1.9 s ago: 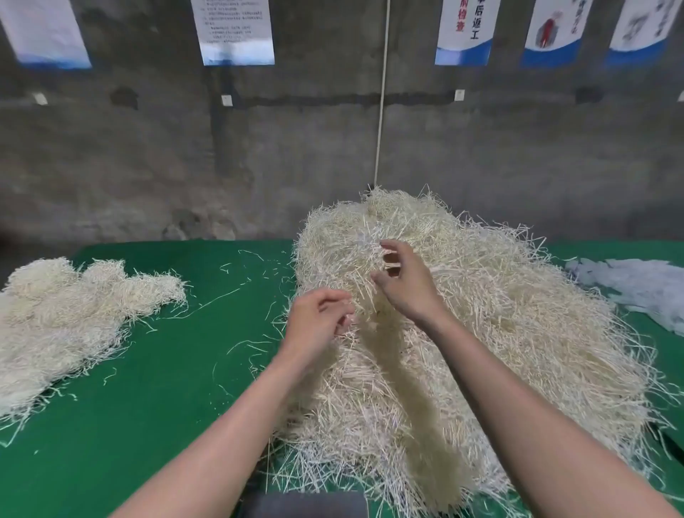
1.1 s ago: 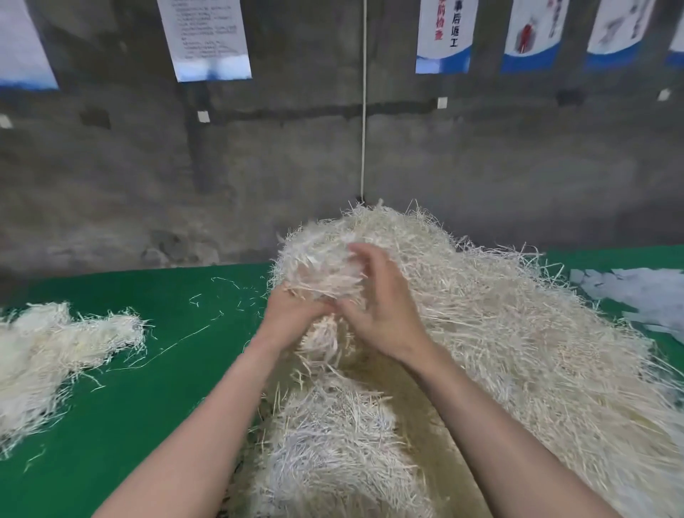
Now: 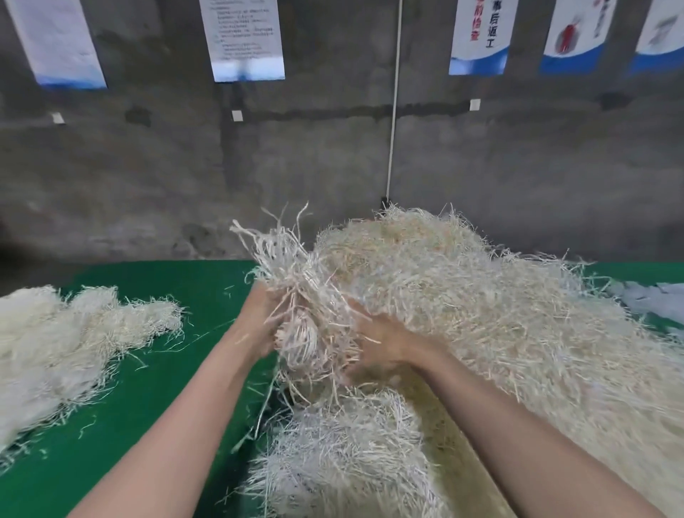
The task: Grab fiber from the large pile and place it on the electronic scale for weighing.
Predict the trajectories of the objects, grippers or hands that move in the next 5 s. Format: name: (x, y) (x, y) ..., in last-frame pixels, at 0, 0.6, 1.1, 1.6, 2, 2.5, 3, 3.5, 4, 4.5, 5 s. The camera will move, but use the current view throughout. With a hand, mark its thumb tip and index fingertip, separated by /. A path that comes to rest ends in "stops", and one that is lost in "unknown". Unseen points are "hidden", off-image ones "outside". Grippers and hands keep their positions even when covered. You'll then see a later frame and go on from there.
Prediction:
handful of pale straw fiber: (308, 310) (372, 340) (311, 285) (341, 307) (297, 282) (342, 316) (312, 313) (293, 417) outside (290, 511) outside
left hand: (295, 292)/(307, 298) (308, 367)/(307, 364) (323, 276)/(326, 281) (338, 295)/(333, 288) (325, 281)/(319, 264) (268, 328)/(262, 337) (309, 290)/(317, 290) (156, 372)/(173, 361) outside (278, 507)/(287, 458) outside/(274, 509)
right hand: (343, 369)/(335, 298) (460, 342)/(449, 320) (355, 344)/(345, 298) (436, 349)/(424, 279) (356, 370)/(357, 352) (443, 313)/(469, 330) (262, 324)/(291, 236) (283, 380)/(335, 343) outside/(233, 494) (308, 450)/(292, 431) outside/(312, 467)

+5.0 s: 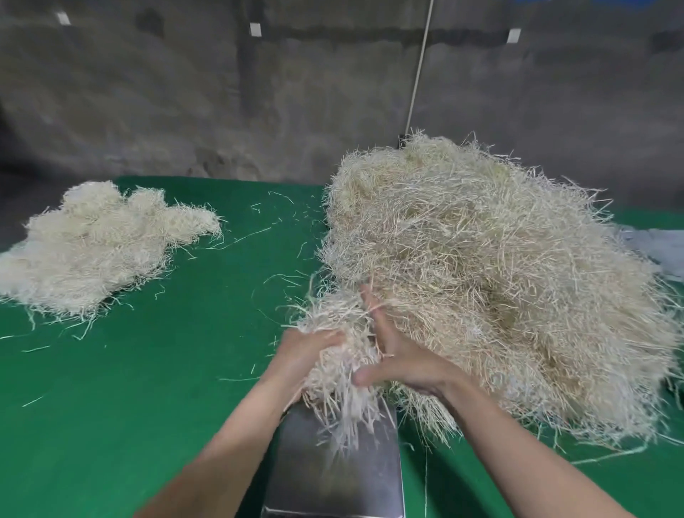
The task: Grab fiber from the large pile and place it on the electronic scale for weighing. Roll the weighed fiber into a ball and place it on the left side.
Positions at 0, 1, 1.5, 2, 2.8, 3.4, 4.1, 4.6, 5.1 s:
handful of pale straw fiber: (340, 358) (327, 431) (326, 407) stops
small tuft of pale straw fiber: hidden hidden hidden hidden hidden hidden hidden (430, 189) (397, 210)
left hand: (349, 332)/(327, 324) (294, 399)/(281, 375) (236, 358)/(250, 352) (236, 355)/(252, 351) (236, 350)/(252, 347) (356, 266)/(360, 260) (417, 238)/(406, 204) (422, 222)/(405, 179) (421, 197)/(391, 200)
right hand: (346, 379)/(360, 289) (361, 429)/(359, 392) (367, 386)/(377, 338) (364, 389)/(368, 354) (370, 377)/(373, 349) (405, 292)/(395, 234) (457, 229)/(441, 192) (472, 184)/(462, 181) (452, 158)/(452, 154)

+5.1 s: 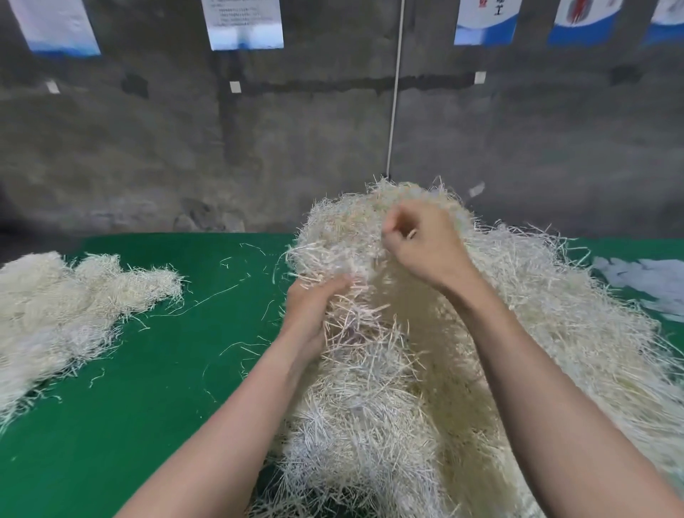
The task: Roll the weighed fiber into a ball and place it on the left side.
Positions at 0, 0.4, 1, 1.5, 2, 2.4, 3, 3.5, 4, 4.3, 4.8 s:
small tuft of pale straw fiber: (337, 286) (364, 306) (351, 302) (327, 304) (343, 290) (350, 317) (320, 311) (351, 308) (349, 308) (296, 301) (329, 304)
left hand: (358, 274)/(334, 272) (345, 290)/(347, 287) (310, 293)/(310, 275) (303, 278)/(300, 274) (315, 286)/(316, 262) (332, 293)/(322, 282) (312, 272)/(317, 269) (309, 325)/(310, 329) (299, 315)/(302, 321) (301, 274)/(311, 266) (287, 304)/(298, 313)
right hand: (385, 230)/(381, 228) (402, 324)/(394, 296) (411, 319)/(410, 266) (378, 303)/(371, 282) (374, 300)/(371, 262) (402, 316)/(396, 318) (333, 336)/(349, 207) (398, 304)/(389, 298) (415, 311)/(395, 240) (314, 330)/(308, 322) (381, 313)/(378, 315)

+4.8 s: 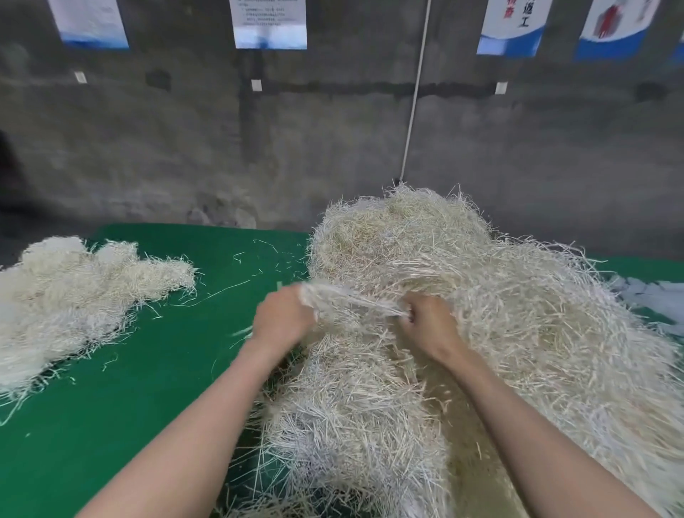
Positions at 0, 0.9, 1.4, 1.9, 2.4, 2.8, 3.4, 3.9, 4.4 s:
handful of pale straw fiber: (273, 509) (273, 509) (273, 509) outside outside outside stops
small tuft of pale straw fiber: (347, 305) (256, 370) (246, 474) hidden hidden hidden hidden hidden hidden
left hand: (306, 302)/(316, 312) (249, 381)/(268, 379) (230, 462)/(232, 434) outside/(249, 484) outside/(231, 454) outside/(188, 472) (177, 486)/(188, 474) (184, 480)/(193, 475) (187, 477)/(198, 470)
right hand: (398, 318)/(395, 319) (217, 362)/(226, 352) (262, 484)/(292, 422) outside outside/(326, 490) outside/(360, 454) outside/(305, 485) outside/(305, 485) outside/(301, 483)

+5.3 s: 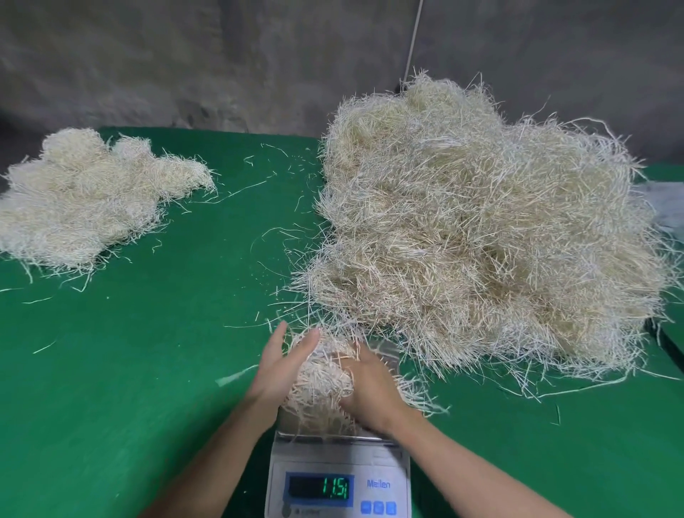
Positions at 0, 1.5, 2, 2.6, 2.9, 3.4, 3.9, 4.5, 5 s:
handful of pale straw fiber: (324, 379) (368, 222) (342, 239) (353, 239) (371, 229) (370, 241) (356, 236) (374, 247) (366, 241)
left hand: (318, 329)/(286, 313) (370, 214)/(346, 211) (319, 213)/(288, 223) (330, 202)/(339, 218) (321, 202)/(337, 222) (359, 220)/(366, 236) (333, 191)/(339, 210) (360, 226)/(374, 240) (352, 203)/(353, 227)
right hand: (340, 394)/(330, 348) (388, 195)/(390, 214) (356, 239)/(379, 209) (349, 211)/(353, 177) (404, 195)/(388, 216) (372, 191)/(375, 194) (345, 212)/(333, 212) (362, 203)/(381, 177) (351, 238)/(358, 218)

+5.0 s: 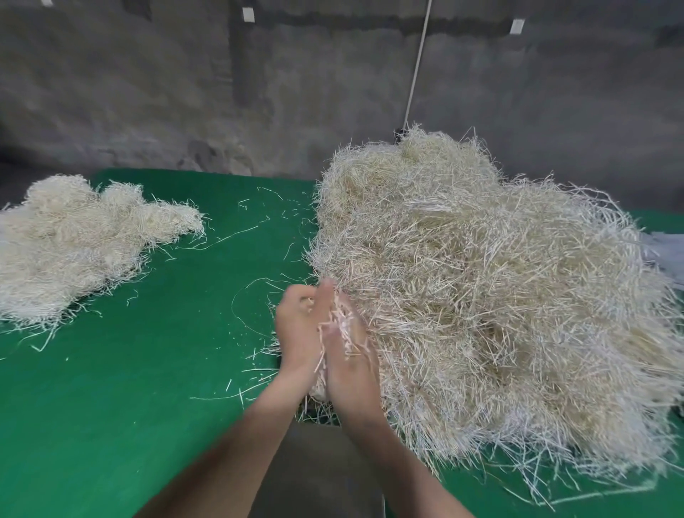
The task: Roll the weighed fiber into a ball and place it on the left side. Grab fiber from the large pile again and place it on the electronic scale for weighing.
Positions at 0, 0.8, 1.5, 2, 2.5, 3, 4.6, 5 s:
handful of pale straw fiber: (331, 336) (346, 350) (377, 328) (357, 380) (307, 349) (238, 342) (83, 269) (100, 270)
left hand: (327, 275)/(327, 300) (321, 294)/(342, 315) (331, 289)/(335, 300) (288, 308)/(296, 329) (268, 292)/(277, 300) (277, 291)/(282, 321) (129, 306)/(132, 285) unknown
right hand: (322, 318)/(330, 295) (351, 297)/(341, 316) (375, 278)/(371, 271) (326, 366)/(331, 328) (350, 301)/(362, 315) (283, 323)/(309, 312) (160, 356)/(168, 358) (235, 329)/(235, 310)

